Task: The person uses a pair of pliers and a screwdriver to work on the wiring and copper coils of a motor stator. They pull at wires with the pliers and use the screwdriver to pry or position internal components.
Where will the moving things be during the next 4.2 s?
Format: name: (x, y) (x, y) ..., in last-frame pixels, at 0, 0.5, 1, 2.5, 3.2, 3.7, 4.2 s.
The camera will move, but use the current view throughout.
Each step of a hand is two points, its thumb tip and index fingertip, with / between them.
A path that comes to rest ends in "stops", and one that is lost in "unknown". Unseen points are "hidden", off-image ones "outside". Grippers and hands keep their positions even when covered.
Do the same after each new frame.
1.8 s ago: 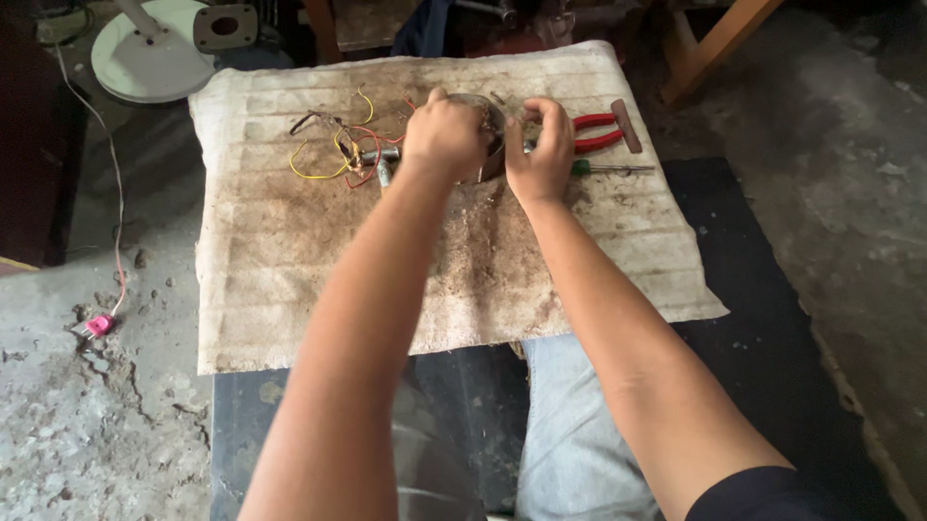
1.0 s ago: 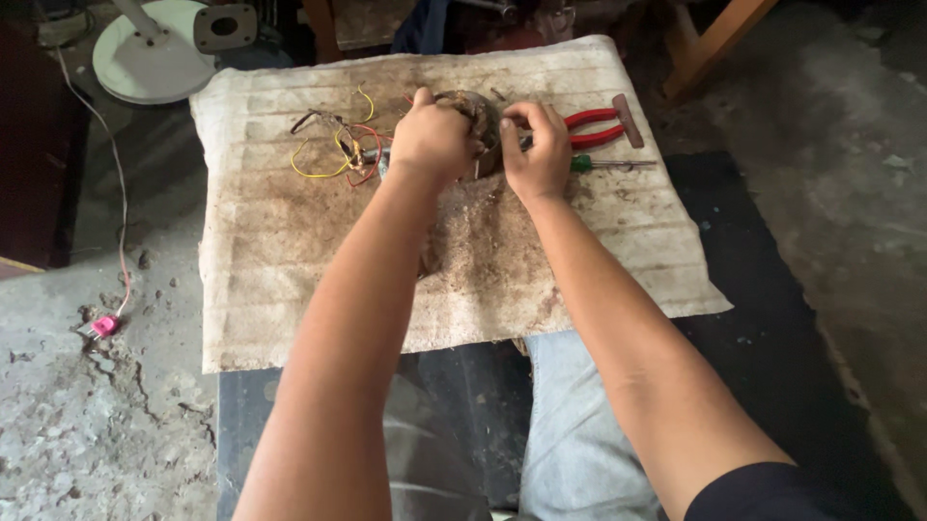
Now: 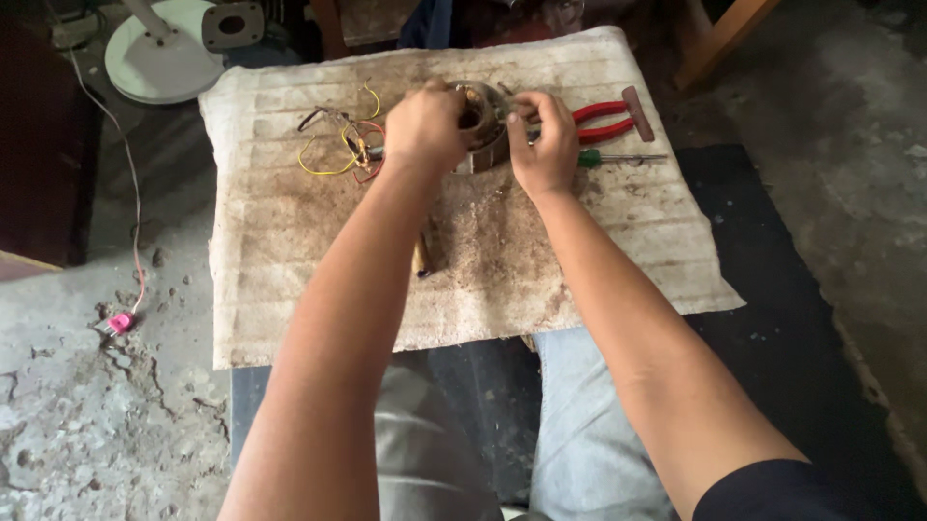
left hand: (467, 142)/(458, 112) (473, 148)/(438, 95) (439, 135)/(437, 84) (470, 128)/(469, 126) (469, 115)/(465, 118) (468, 141)/(463, 127) (469, 139)/(456, 135)
right hand: (514, 117)/(519, 102) (509, 118)/(515, 105) (507, 120)/(509, 109) (481, 130)/(488, 116) (483, 129)/(486, 112) (493, 134)/(479, 113) (494, 135)/(482, 124)

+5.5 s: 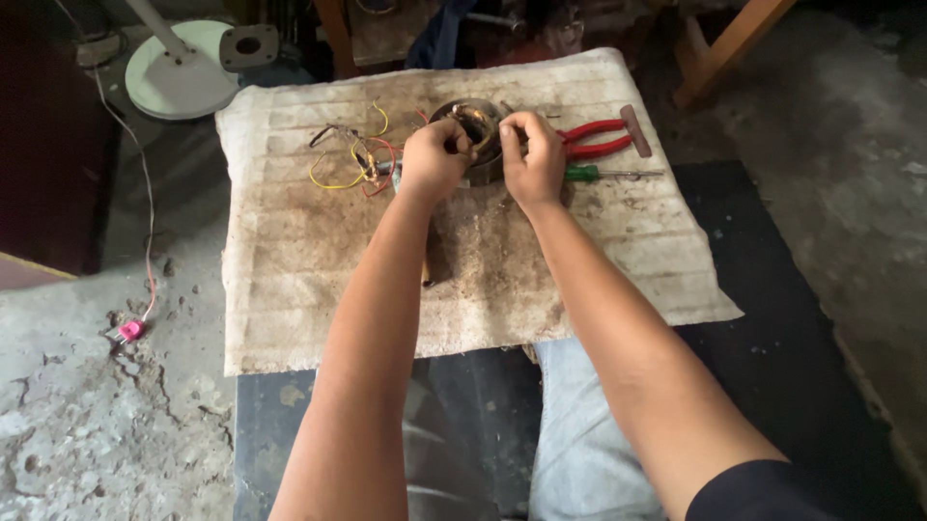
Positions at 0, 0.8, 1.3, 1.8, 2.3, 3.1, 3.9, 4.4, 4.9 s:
left hand: (468, 154)/(462, 154) (480, 140)/(472, 139) (482, 139)/(470, 141) (478, 150)/(466, 144) (484, 149)/(473, 139) (480, 144)/(474, 138) (436, 115)/(441, 121) (478, 144)/(471, 143) (486, 154)/(466, 144)
right hand: (506, 125)/(508, 121) (490, 141)/(490, 132) (490, 142)/(490, 133) (487, 143)/(488, 135) (490, 141)/(490, 134) (487, 144)/(487, 134) stops

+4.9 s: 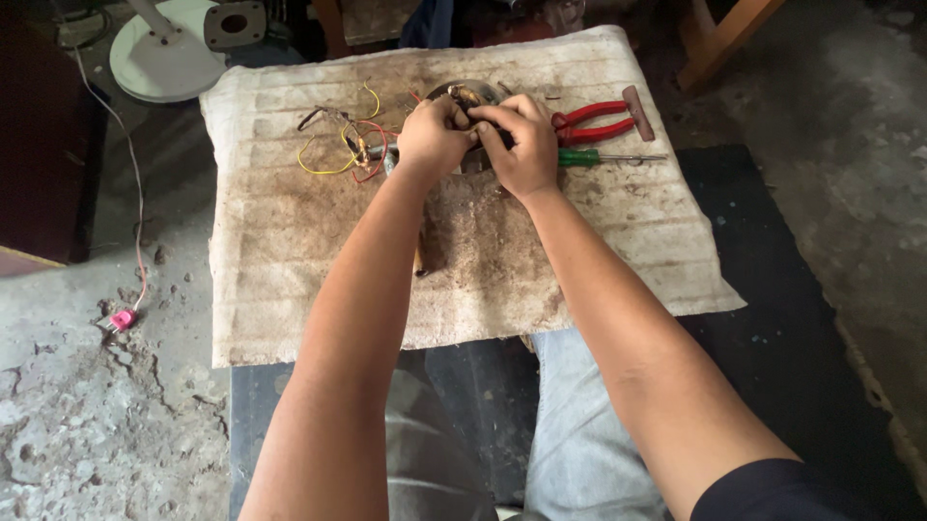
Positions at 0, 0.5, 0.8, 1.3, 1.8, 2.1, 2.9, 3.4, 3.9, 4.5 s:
left hand: (479, 138)/(457, 128) (479, 135)/(458, 123) (475, 134)/(460, 119) (447, 93)/(455, 110) (470, 131)/(463, 131) (464, 119)/(463, 115) (479, 133)/(458, 134) stops

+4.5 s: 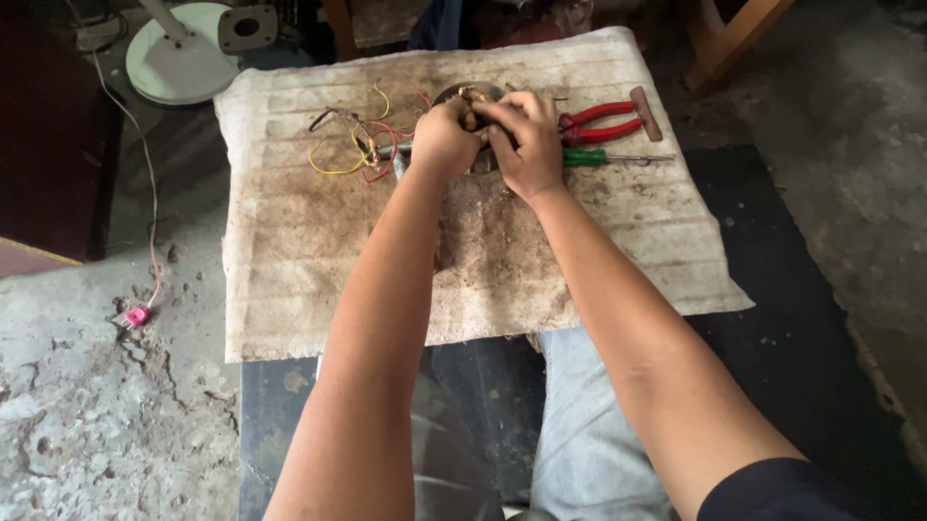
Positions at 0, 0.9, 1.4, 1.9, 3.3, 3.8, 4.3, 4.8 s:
left hand: (489, 136)/(466, 128) (480, 132)/(467, 125) (470, 112)/(470, 112) (468, 110)/(465, 111) (469, 115)/(470, 120) (466, 113)/(469, 120) (471, 114)/(473, 119) (465, 123)/(466, 118)

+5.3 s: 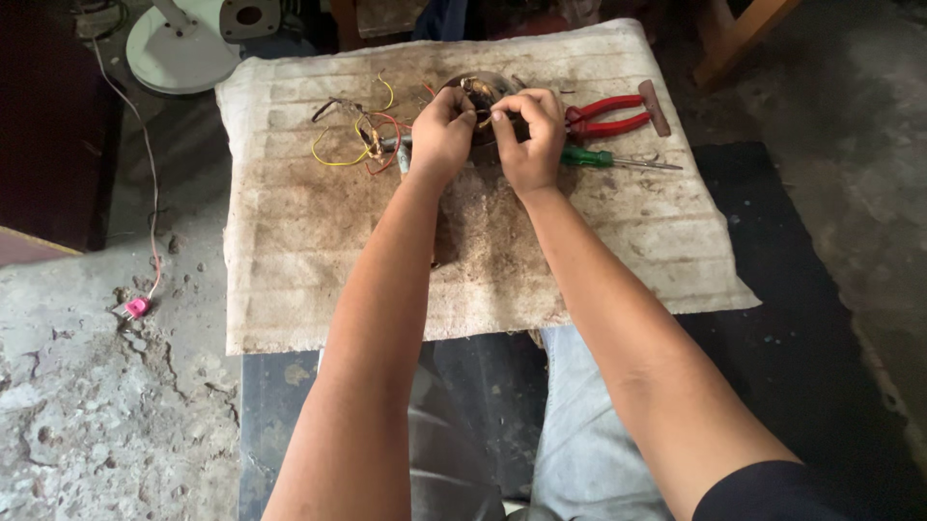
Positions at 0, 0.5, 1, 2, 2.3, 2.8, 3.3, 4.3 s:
right hand: (497, 113)/(500, 111) (489, 117)/(488, 107) (488, 114)/(484, 108) (487, 121)/(489, 109) (487, 128)/(492, 120) (488, 116)/(492, 108) (492, 94)/(498, 92) (501, 107)/(502, 107)

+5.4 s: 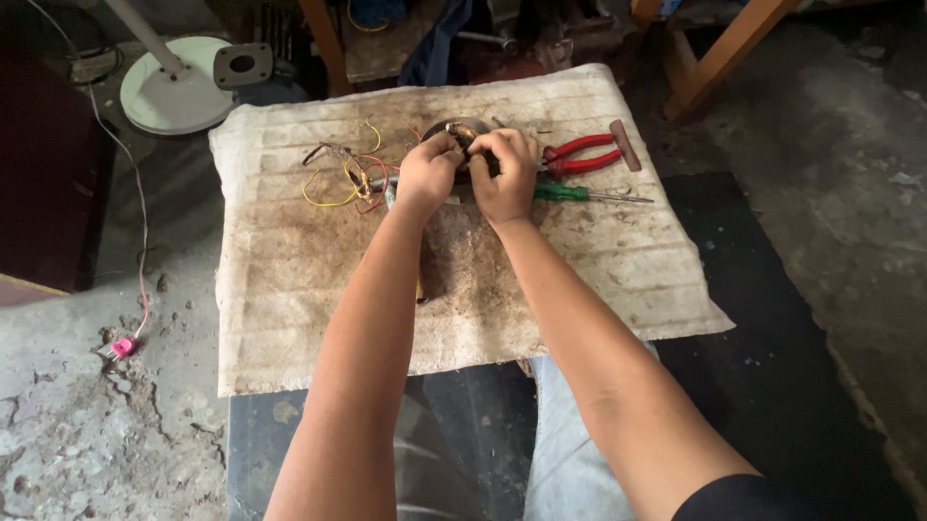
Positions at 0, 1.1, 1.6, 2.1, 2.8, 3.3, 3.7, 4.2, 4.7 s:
left hand: (457, 153)/(458, 158) (467, 167)/(450, 155) (461, 169)/(452, 156) (464, 173)/(457, 156) (462, 171)/(455, 155) (455, 146)/(459, 155) (461, 150)/(455, 154) (462, 151)/(457, 149) (465, 171)/(451, 166)

